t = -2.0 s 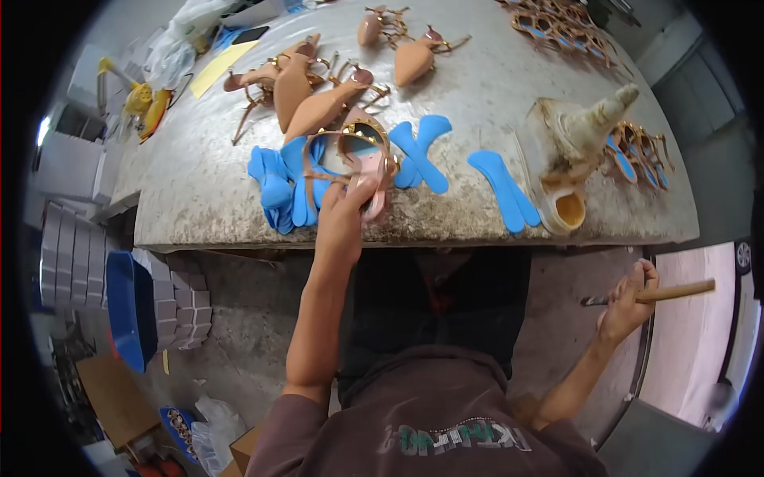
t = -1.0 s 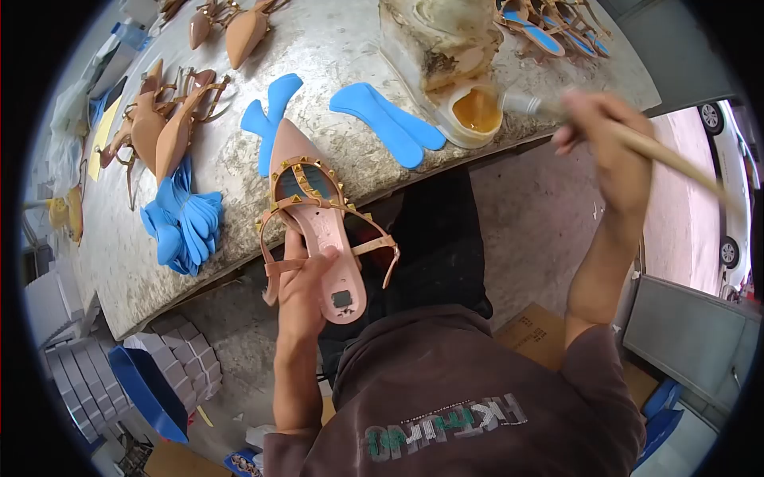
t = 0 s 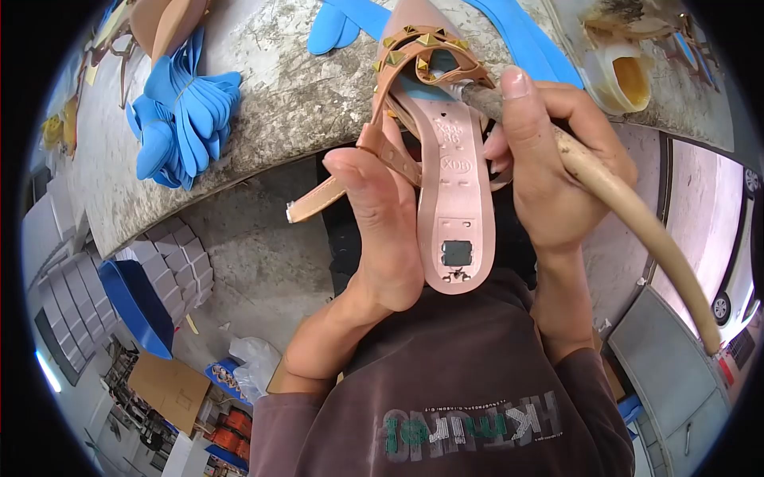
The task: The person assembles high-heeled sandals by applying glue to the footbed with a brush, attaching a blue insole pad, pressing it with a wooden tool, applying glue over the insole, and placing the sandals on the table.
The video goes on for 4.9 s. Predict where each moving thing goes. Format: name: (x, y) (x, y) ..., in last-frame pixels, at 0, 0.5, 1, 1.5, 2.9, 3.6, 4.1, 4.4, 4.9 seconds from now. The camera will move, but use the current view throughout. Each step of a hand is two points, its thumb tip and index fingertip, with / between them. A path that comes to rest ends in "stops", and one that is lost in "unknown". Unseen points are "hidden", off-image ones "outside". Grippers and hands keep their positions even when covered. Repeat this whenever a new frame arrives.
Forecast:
wooden-handled glue brush: (579, 161) (585, 176) (541, 307) (554, 303) (540, 242) (522, 352) outside outside (490, 114)
studded beige high-heeled sandal: (442, 137) (436, 152) (432, 170) (431, 169) (426, 145) (418, 156) (346, 118) (445, 128) (435, 138)
blue insole pad: (519, 36) (519, 36) (519, 36) (519, 36) (519, 36) (519, 36) (509, 31) (512, 33) (452, 193)
left hand: (302, 157)/(435, 95) (269, 182)/(401, 88) (246, 178)/(408, 95) (277, 123)/(374, 73) (274, 197)/(381, 100) (263, 186)/(364, 89) (243, 170)/(317, 96) (388, 140)/(481, 161) (376, 160)/(470, 159)
right hand: (510, 82)/(509, 103) (540, 108)/(536, 135) (584, 296)/(556, 290) (523, 306)/(557, 275) (503, 194)/(512, 187) (524, 353)/(535, 343) (509, 7)/(525, 4) (502, 8)/(536, 1) (472, 167)/(504, 138)

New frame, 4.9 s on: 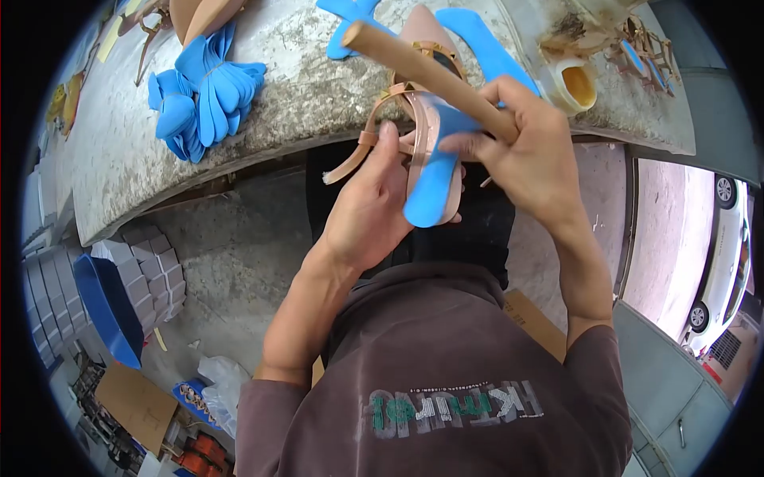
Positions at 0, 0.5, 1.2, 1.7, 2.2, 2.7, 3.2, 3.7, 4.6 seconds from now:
wooden-handled glue brush: (466, 100) (455, 88) (437, 162) (667, 185) (700, 180) (577, 221) (523, 151) (531, 187) (570, 159)
studded beige high-heeled sandal: (427, 113) (435, 114) (432, 116) (432, 110) (424, 112) (433, 118) (430, 124) (434, 131) (431, 123)
blue insole pad: (437, 161) (441, 153) (437, 151) (436, 144) (442, 138) (450, 141) (435, 143) (441, 147) (430, 145)
left hand: (386, 125)/(452, 132) (450, 198)/(445, 149) (440, 207)/(438, 140) (412, 123)/(458, 145) (411, 80)/(444, 93) (382, 82)/(425, 81) (353, 82)/(415, 91) (373, 98)/(412, 90) (343, 95)/(398, 90)
right hand: (453, 138)/(475, 116) (469, 115)/(472, 99) (467, 151)/(448, 114) (722, 181)/(650, 119) (699, 137)/(685, 128) (584, 189)/(587, 174) (470, 107)/(483, 97) (481, 111)/(495, 108) (576, 112)/(559, 115)

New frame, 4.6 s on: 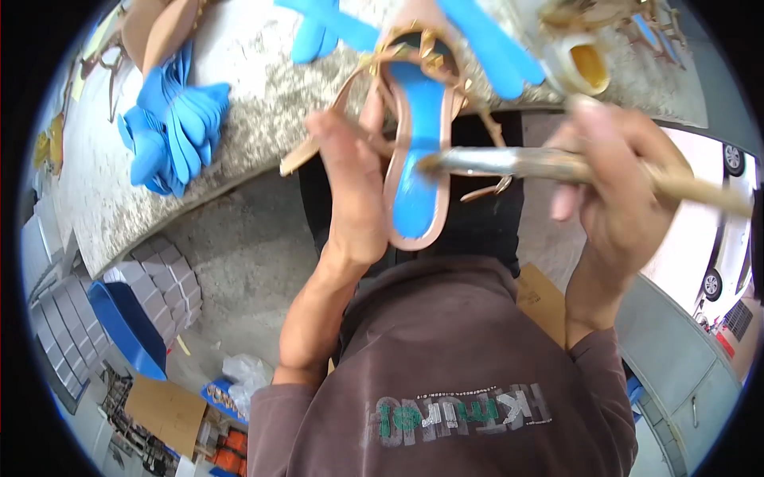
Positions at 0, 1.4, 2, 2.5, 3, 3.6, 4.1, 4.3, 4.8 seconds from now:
wooden-handled glue brush: (585, 169) (616, 57) stops
studded beige high-heeled sandal: outside outside outside outside outside outside hidden (282, 122) (316, 129)
blue insole pad: (419, 153) (738, 137) (679, 21) hidden hidden hidden hidden hidden hidden
row of three beige sandals with blue insoles: (657, 33) (677, 32) outside hidden hidden hidden hidden hidden hidden
right hand: (597, 123)/(574, 123) (717, 136)/(718, 132) (672, 26)/(676, 28) unknown

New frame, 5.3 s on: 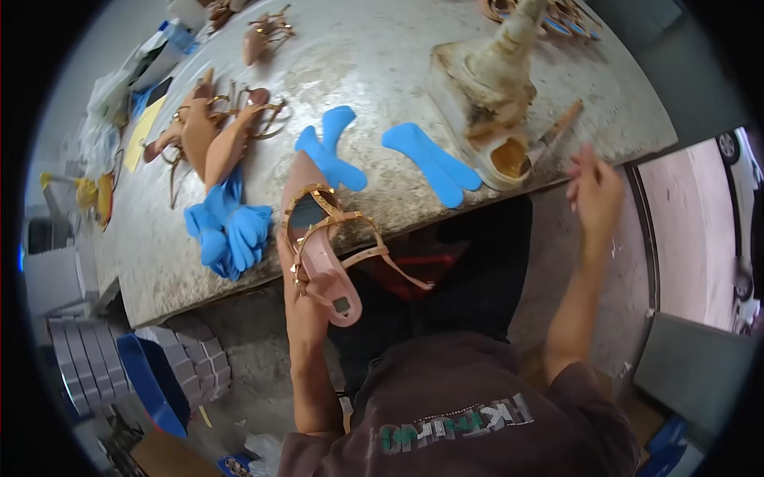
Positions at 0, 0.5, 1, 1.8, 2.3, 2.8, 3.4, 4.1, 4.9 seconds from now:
wooden-handled glue brush: (550, 135) (652, 215) (632, 175) (467, 236) (446, 224) (443, 306) (441, 246) (409, 287) (415, 303)
studded beige high-heeled sandal: (318, 236) (319, 234) (373, 239) (378, 243) (372, 247) (371, 254) (369, 244) (356, 237) (354, 242)
left hand: (324, 280)/(287, 236) (318, 267)/(286, 231) (370, 270)/(372, 240) (305, 244)/(375, 220) (296, 246)/(355, 219) (283, 227)/(321, 193) (290, 238)/(354, 204) (296, 284)/(330, 235) (279, 272)/(337, 225)
right hand: (582, 144)/(572, 163) (665, 216)/(632, 187) (631, 158)/(610, 155) (405, 211)/(411, 220) (402, 208)/(409, 224) (423, 285)/(422, 290) (444, 299)/(465, 274) (374, 252)/(375, 240) (388, 293)/(391, 288)

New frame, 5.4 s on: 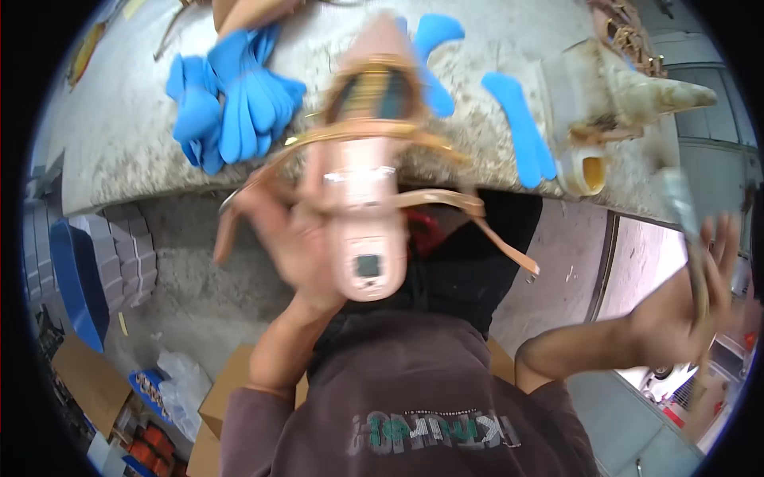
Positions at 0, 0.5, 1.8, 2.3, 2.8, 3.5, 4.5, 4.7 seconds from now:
wooden-handled glue brush: (692, 244) (405, 19) (423, 173) (423, 203) (632, 330) (674, 266) (512, 259) (533, 271)
studded beige high-heeled sandal: (368, 161) (319, 196) (444, 183) (444, 185) (447, 182) (457, 173) (437, 200) (443, 204)
blue insole pad: (427, 81) (418, 71) (435, 224) (433, 217) (438, 221) (452, 211) (435, 217) (440, 220)
left hand: (229, 205)/(338, 130) (225, 252)/(296, 181) (434, 273)/(438, 203) (433, 261)/(442, 217) (435, 225)/(444, 204) (415, 170)/(458, 176) (412, 172)/(445, 170) (419, 175)/(441, 160)
right hand: (710, 297)/(704, 255) (406, 48)/(418, 38) (470, 179)/(478, 169) (467, 213)/(448, 181) (610, 321)/(566, 282) (687, 257)/(678, 245) (552, 253)/(532, 254) (537, 268)/(528, 257)

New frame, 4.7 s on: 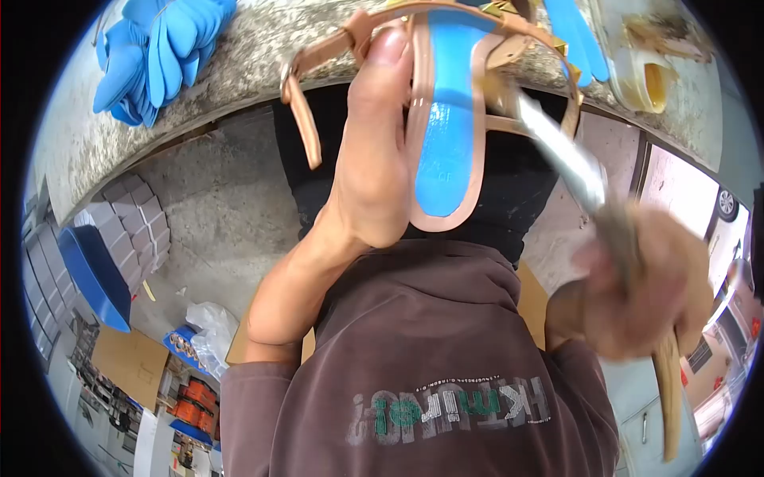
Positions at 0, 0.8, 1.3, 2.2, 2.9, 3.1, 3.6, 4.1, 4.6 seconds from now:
wooden-handled glue brush: (615, 227) (632, 195) (685, 132) (638, 236) (644, 227) (665, 241) (662, 295) (744, 231) (747, 263)
studded beige high-heeled sandal: (451, 95) (452, 76) (562, 86) hidden hidden hidden hidden hidden hidden
studded beige high-heeled sandal: hidden hidden hidden hidden hidden hidden outside outside (419, 33)
blue insole pad: (448, 119) (446, 115) (563, 167) hidden hidden hidden hidden hidden hidden
left hand: (396, 41)/(444, 33) (382, 22)/(445, 24) outside/(507, 4) unknown
right hand: (623, 224)/(606, 198) (691, 175)/(652, 182) (637, 158)/(607, 153) (637, 214)/(625, 232) (645, 208)/(624, 228) (664, 214)/(640, 225) (679, 278)/(661, 256) (742, 172)/(725, 161) unknown

